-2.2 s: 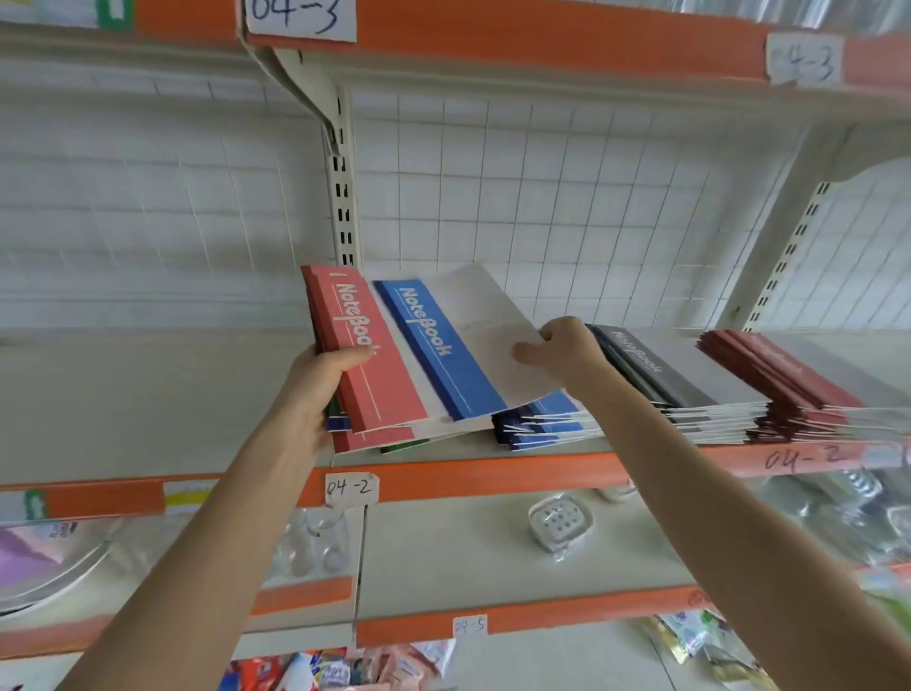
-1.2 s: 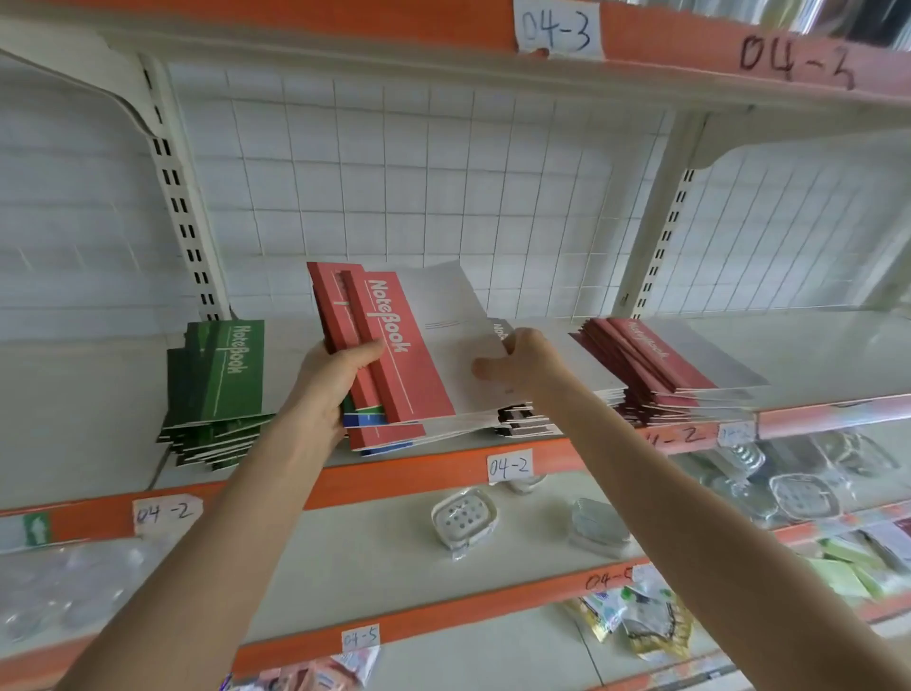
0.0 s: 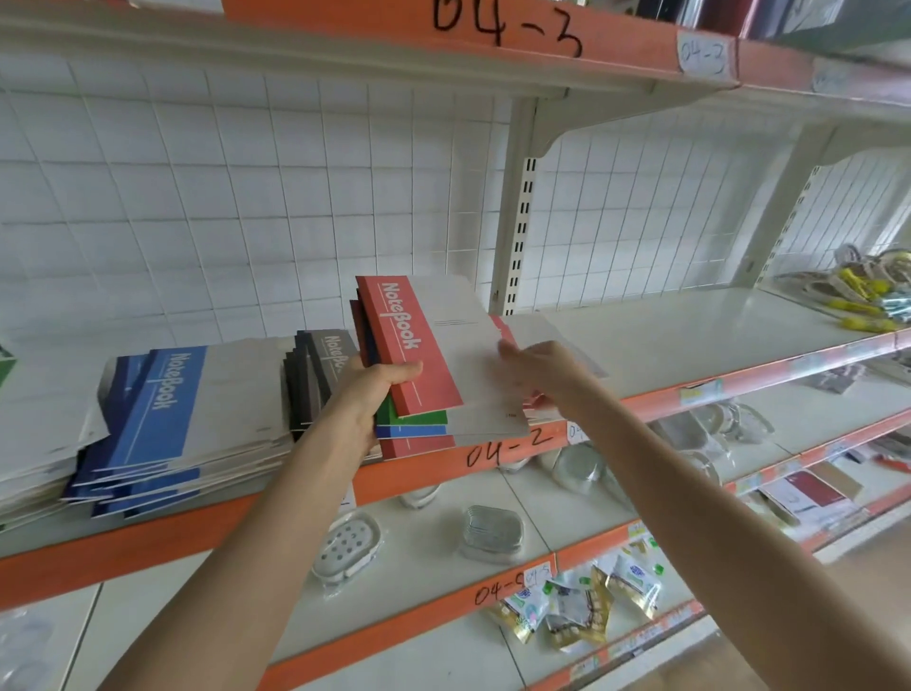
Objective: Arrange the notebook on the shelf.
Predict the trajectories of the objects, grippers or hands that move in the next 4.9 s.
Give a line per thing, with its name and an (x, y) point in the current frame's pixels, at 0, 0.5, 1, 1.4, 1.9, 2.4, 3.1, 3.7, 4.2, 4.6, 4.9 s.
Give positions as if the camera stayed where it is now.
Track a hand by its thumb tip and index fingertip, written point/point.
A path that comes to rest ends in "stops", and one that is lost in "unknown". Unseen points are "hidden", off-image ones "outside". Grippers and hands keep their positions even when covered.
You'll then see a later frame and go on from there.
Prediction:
red and white notebook: (438, 345) (514, 342) (536, 353) stops
green and white notebook: (420, 419) (437, 358) (409, 353) (254, 350) (114, 382) outside stops
blue and white notebook: (416, 430) (420, 425) (351, 436) outside outside outside outside (10, 385) stops
grey and white notebook: hidden hidden hidden hidden hidden outside outside (88, 381) (321, 345) (378, 361) (378, 361)
red and white notebook: (419, 446) (419, 442) (375, 448) (202, 471) outside outside outside (38, 501) (219, 384) (265, 377) (308, 366)
left hand: (423, 361)/(404, 351) (417, 377)/(412, 361) (376, 371)/(358, 351) (172, 372)/(154, 361) outside outside outside (19, 392)/(5, 369) (204, 358)/(201, 351) (235, 371)/(227, 354) (276, 356)/(267, 347)
right hand: (501, 345)/(513, 375) (552, 361)/(570, 353) (464, 339)/(466, 363) (277, 365)/(302, 344) (130, 387)/(155, 368) outside (197, 380)/(250, 351) (221, 351)/(230, 387) (352, 368)/(369, 360) (424, 370)/(441, 370) (383, 348)/(383, 372)

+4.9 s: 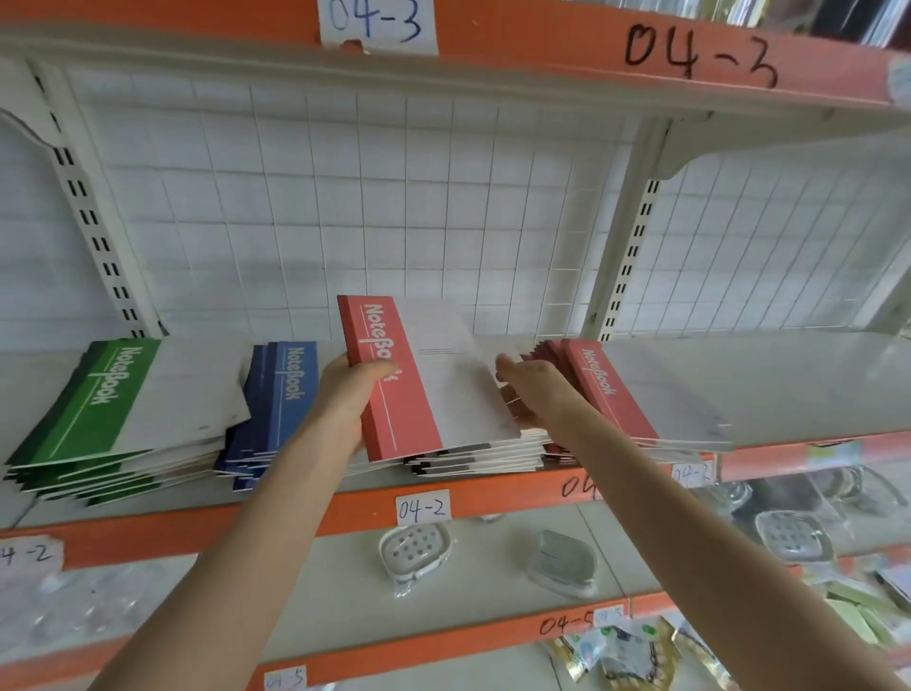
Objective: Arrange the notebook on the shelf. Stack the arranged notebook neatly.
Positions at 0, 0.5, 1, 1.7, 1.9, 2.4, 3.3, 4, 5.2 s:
red and white notebook: (424, 376) (611, 376) (651, 388) hidden hidden hidden hidden hidden hidden
stack of red notebooks: (638, 403) (638, 403) (638, 403) (619, 396) (623, 396) (621, 392) (663, 394) (659, 394) (643, 388)
left hand: (399, 364)/(391, 354) (553, 377)/(538, 347) (645, 393)/(611, 367) (612, 393)/(572, 392) (613, 392)/(579, 395) (605, 389)/(559, 391) (663, 378)/(574, 385) (610, 376)/(563, 403) (635, 376)/(630, 388)
right hand: (493, 366)/(490, 389) (662, 394)/(655, 379) (683, 391)/(697, 403) (642, 386)/(639, 395) (641, 380)/(641, 393) (643, 383)/(628, 390) (684, 382)/(675, 392) (687, 384)/(678, 393) (659, 378)/(648, 387)

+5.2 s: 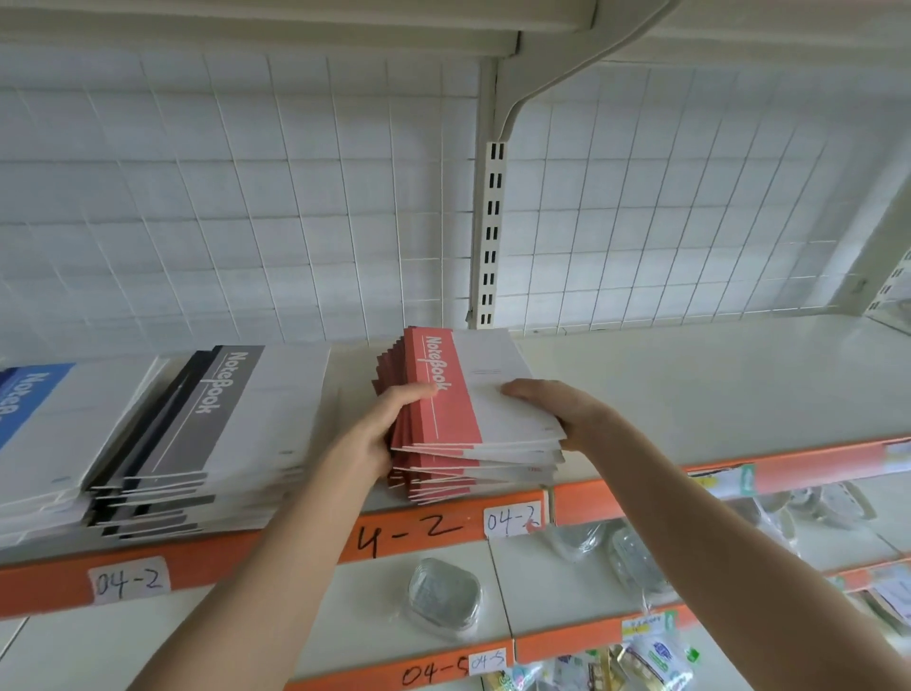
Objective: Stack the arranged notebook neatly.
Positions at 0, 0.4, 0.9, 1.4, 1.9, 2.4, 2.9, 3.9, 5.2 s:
stack of red notebooks: (470, 406) (568, 320) (623, 353) (642, 358) (628, 362) (637, 360) (628, 363) (643, 360) (625, 363)
left hand: (446, 395)/(445, 409) (562, 360)/(527, 295) (660, 368)/(595, 309) (684, 270)/(585, 254) (608, 271)/(587, 242) (667, 249)/(585, 240) (672, 313)/(586, 285) (666, 324)/(600, 306) (640, 323)/(605, 266)
right hand: (498, 392)/(493, 402) (607, 345)/(598, 297) (674, 377)/(659, 332) (713, 295)/(714, 245) (722, 279)/(669, 263) (710, 273)/(681, 238) (697, 322)/(663, 289) (717, 289)/(729, 255) (682, 345)/(651, 317)

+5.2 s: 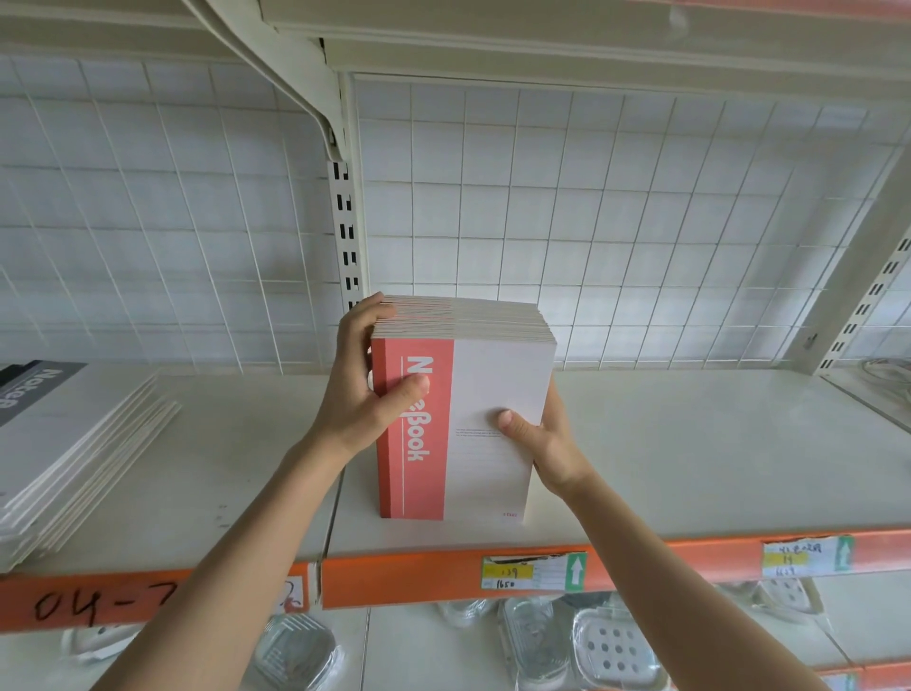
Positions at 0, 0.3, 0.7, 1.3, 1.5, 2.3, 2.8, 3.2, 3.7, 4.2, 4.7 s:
stack of red notebooks: (458, 416) (458, 413) (488, 380) (501, 434) (503, 435) (478, 433) stops
stack of grey notebooks: (68, 449) (68, 449) (68, 449) (68, 449) (68, 449) (68, 449) (76, 450) (74, 445) (70, 446) (195, 436) (218, 361)
left hand: (425, 376)/(395, 306) (433, 429)/(415, 383) (457, 349)/(454, 373) (462, 415)/(471, 442) (467, 417)/(474, 441) outside outside outside outside (74, 419)/(95, 437) (117, 368)/(112, 348)
right hand: (485, 404)/(499, 365) (472, 442)/(492, 392) (513, 379)/(493, 368) (504, 417)/(514, 431) (537, 410)/(558, 423) (92, 455)/(134, 463) (36, 436)/(77, 461) (3, 446)/(64, 458) (34, 443)/(48, 447) (189, 424)/(169, 437) (189, 397)/(205, 366)

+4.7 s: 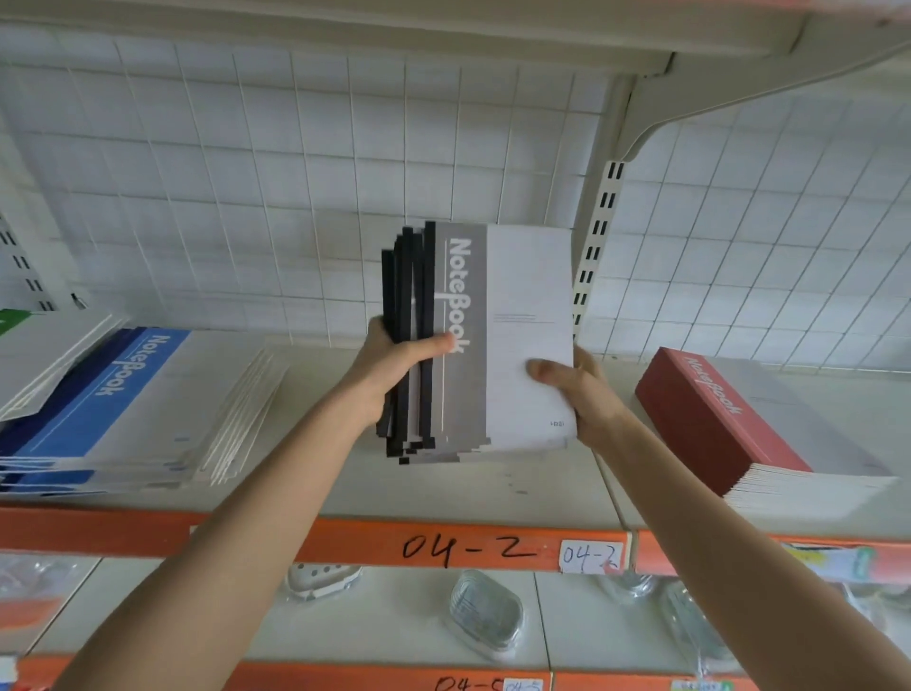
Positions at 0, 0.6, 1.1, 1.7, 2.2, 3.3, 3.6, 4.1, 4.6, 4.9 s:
stack of grey notebooks: (484, 342) (499, 388) stops
left hand: (458, 345)/(412, 325) (477, 371)/(423, 313) (467, 286)/(410, 235) (450, 298)/(449, 272) (462, 301)/(432, 265) (458, 303)/(459, 293) (454, 320)/(453, 303) (450, 329)/(440, 288) (473, 359)/(442, 314) (464, 352)/(420, 286)
right hand: (528, 375)/(517, 348) (527, 397)/(537, 354) (592, 283)/(585, 242) (578, 301)/(544, 283) (595, 302)/(562, 274) (570, 287)/(529, 299) (558, 292)/(527, 297) (532, 353)/(547, 317) (521, 370)/(531, 335) (546, 336)/(572, 282)

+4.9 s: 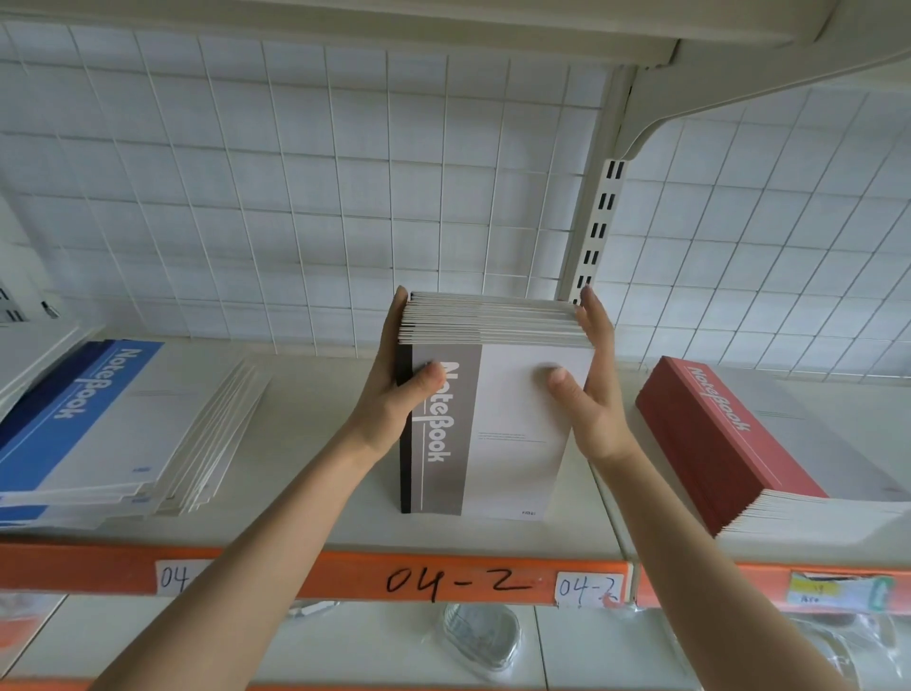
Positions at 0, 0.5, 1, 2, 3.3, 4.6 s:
stack of grey notebooks: (488, 413) (487, 413) (485, 410) (537, 427) stops
left hand: (450, 371)/(404, 297) (460, 385)/(421, 330) (453, 411)/(441, 372) (495, 392)/(494, 426) (135, 406)/(136, 370) (111, 401)/(124, 395)
right hand: (539, 356)/(568, 293) (516, 378)/(542, 327) (506, 413)/(529, 368) (563, 425)/(549, 426) (204, 433)/(229, 438) (157, 401)/(172, 427)

